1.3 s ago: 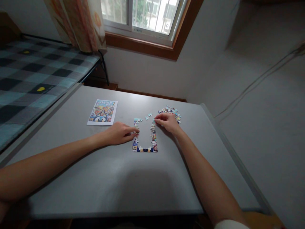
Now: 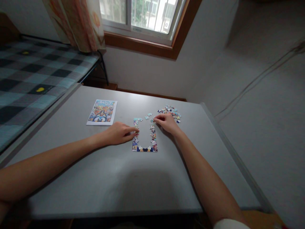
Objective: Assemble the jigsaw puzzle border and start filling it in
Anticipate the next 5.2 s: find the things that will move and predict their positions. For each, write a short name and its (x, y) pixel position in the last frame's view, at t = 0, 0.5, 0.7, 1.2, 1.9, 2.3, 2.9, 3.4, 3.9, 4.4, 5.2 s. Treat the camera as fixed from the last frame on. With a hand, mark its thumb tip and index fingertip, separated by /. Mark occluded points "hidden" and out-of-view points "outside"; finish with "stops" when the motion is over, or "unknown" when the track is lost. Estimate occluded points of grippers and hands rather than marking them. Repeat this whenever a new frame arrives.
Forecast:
right hand: (154, 120)/(153, 122) (153, 122)/(153, 124) (153, 122)/(153, 124) (153, 123)/(153, 125) (155, 122)/(154, 123) (154, 125)/(151, 126) (160, 119)/(155, 117) (155, 119)/(155, 119) (155, 120)/(156, 118) (153, 121)/(151, 121) (153, 122)/(151, 122)

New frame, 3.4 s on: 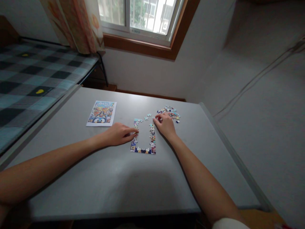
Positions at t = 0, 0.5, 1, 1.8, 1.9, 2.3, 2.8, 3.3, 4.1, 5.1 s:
right hand: (154, 119)/(155, 119) (155, 120)/(155, 119) (152, 121)/(151, 121) (153, 122)/(151, 122) (153, 122)/(151, 122) (152, 123)/(151, 122) (160, 118)/(157, 117) (162, 120)/(155, 123) (157, 123)/(154, 128) (153, 118)/(150, 115)

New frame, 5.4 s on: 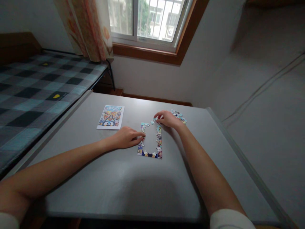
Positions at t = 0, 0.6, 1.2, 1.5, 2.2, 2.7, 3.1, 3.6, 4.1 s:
light blue puzzle piece: (155, 119) (158, 116) (155, 124) (156, 125) (156, 124) (156, 125) stops
right hand: (157, 121)/(154, 120) (159, 117)/(158, 116) (156, 125)/(154, 124) (156, 125)/(155, 125) (157, 125)/(155, 125) (157, 126)/(155, 126) (157, 126)/(155, 127) (163, 125)/(157, 126) (163, 130)/(157, 130)

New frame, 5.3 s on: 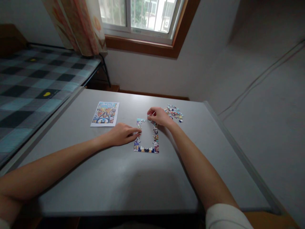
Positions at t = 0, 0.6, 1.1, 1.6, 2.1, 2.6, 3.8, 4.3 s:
left hand: (138, 135)/(141, 133) (138, 135)/(141, 133) (138, 135)/(141, 133) (138, 135)/(141, 133) (138, 135)/(141, 133) (138, 135)/(141, 132) (145, 128)/(147, 123) (146, 130)/(147, 125)
right hand: (149, 118)/(146, 115) (149, 117)/(147, 117) (147, 120)/(146, 120) (147, 120)/(146, 120) (147, 120)/(146, 120) (149, 120)/(146, 119) (151, 123)/(150, 122) (151, 123)/(151, 122)

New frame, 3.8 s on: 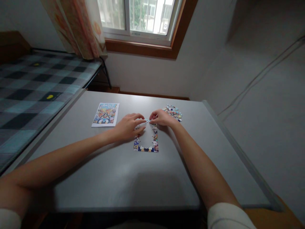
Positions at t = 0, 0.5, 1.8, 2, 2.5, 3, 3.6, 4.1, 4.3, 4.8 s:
partly assembled puzzle border: (146, 135) (146, 135) (146, 135) (146, 135) (146, 135) (147, 136) (147, 131) (147, 131) (145, 129) (144, 129)
left hand: (145, 128)/(146, 123) (146, 129)/(147, 125) (146, 130)/(148, 124) (146, 131)/(148, 125) (145, 129)/(146, 124) (145, 129)/(146, 125) (145, 128)/(146, 121) (146, 128)/(146, 121) (143, 123)/(145, 116) (138, 127)/(139, 120)
right hand: (150, 123)/(150, 121) (151, 123)/(151, 122) (150, 121)/(149, 121) (149, 121)/(149, 120) (151, 121)/(145, 121) (150, 122)/(145, 123) (159, 120)/(151, 117) (156, 120)/(149, 118) stops

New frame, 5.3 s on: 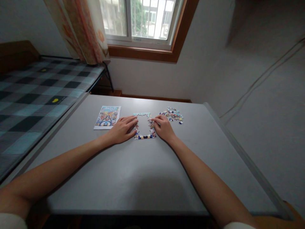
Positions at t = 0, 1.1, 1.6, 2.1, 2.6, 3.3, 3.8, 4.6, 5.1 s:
left hand: (136, 130)/(139, 122) (135, 131)/(137, 127) (135, 131)/(137, 127) (136, 137)/(140, 135) stops

